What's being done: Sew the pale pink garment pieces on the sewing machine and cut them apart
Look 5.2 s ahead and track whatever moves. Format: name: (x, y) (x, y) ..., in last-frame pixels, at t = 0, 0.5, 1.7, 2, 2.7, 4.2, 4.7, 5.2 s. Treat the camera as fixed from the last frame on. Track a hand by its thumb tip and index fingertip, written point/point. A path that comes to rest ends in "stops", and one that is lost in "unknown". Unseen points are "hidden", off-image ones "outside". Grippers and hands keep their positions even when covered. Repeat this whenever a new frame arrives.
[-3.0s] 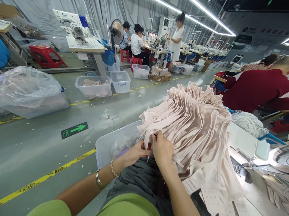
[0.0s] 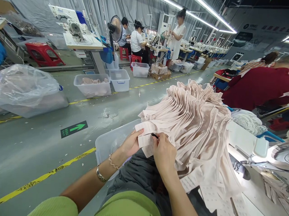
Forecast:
red-handled thread snips: (157, 137) (159, 140) (159, 139) (159, 139) (158, 139) (165, 147) (164, 143) (166, 151)
left hand: (145, 129)/(148, 126) (145, 128)/(148, 125) (148, 131)/(152, 129) (153, 148)/(154, 142) (149, 135)/(153, 134) (151, 131)/(155, 130) (160, 153)/(161, 147) (154, 137)/(160, 134)
right hand: (156, 137)/(158, 138) (159, 138)/(159, 137) (158, 139)/(159, 140) (158, 138)/(160, 140) (158, 139)/(159, 140) (164, 145)/(165, 144) (163, 141)/(164, 142) (165, 148)/(166, 147)

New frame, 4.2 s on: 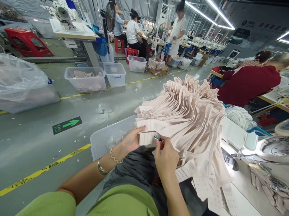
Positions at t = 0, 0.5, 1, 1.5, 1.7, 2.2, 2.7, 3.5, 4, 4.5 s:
red-handled thread snips: (160, 142) (159, 138) (161, 146) (159, 141) (161, 144) (163, 143) (160, 141) (167, 148) (166, 147) (176, 161)
left hand: (147, 127)/(151, 125) (155, 148)/(156, 142) (149, 132)/(156, 129) (153, 142)/(156, 138) (152, 137)/(156, 136) (156, 145)/(156, 141) (150, 131)/(153, 128) (151, 131)/(158, 127) (163, 165)/(165, 157) (156, 141)/(160, 134)
right hand: (160, 140)/(161, 139) (159, 136)/(160, 137) (160, 143)/(161, 142) (159, 141)/(160, 143) (160, 142)/(161, 143) (161, 140)/(162, 142) (160, 140)/(161, 141) (165, 148)/(166, 146) (165, 145)/(165, 145) (174, 160)/(174, 157)

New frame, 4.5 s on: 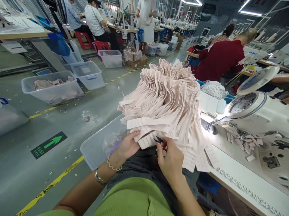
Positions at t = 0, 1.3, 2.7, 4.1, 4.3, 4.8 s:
red-handled thread snips: (162, 143) (164, 140) (182, 146) (190, 151) (188, 149) (203, 154)
left hand: (141, 131)/(145, 123) (147, 136)/(154, 133) (156, 143)/(158, 135) (165, 143)/(164, 131) (164, 143)/(165, 131) (172, 152)/(171, 141)
right hand: (160, 142)/(161, 140) (160, 137)/(160, 139) (173, 144)/(174, 143) (178, 148)/(177, 148) (176, 147)/(176, 148) (190, 150)/(189, 151)

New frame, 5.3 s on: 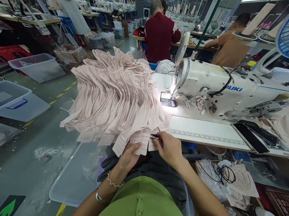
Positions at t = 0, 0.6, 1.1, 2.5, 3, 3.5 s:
stack of pale pink garment pieces: (117, 97) (117, 97) (117, 97) (117, 104) (60, 153) (102, 175)
red-handled thread snips: (158, 138) (169, 135) (164, 135) hidden (213, 129) (213, 129)
left hand: (141, 141)/(137, 128) (146, 142)/(144, 132) (140, 141)/(140, 132) unknown
right hand: (156, 137)/(157, 135) (169, 136)/(169, 134) (163, 136)/(163, 134) (144, 91)/(146, 99) (134, 103)/(136, 99) (111, 138)/(110, 135)

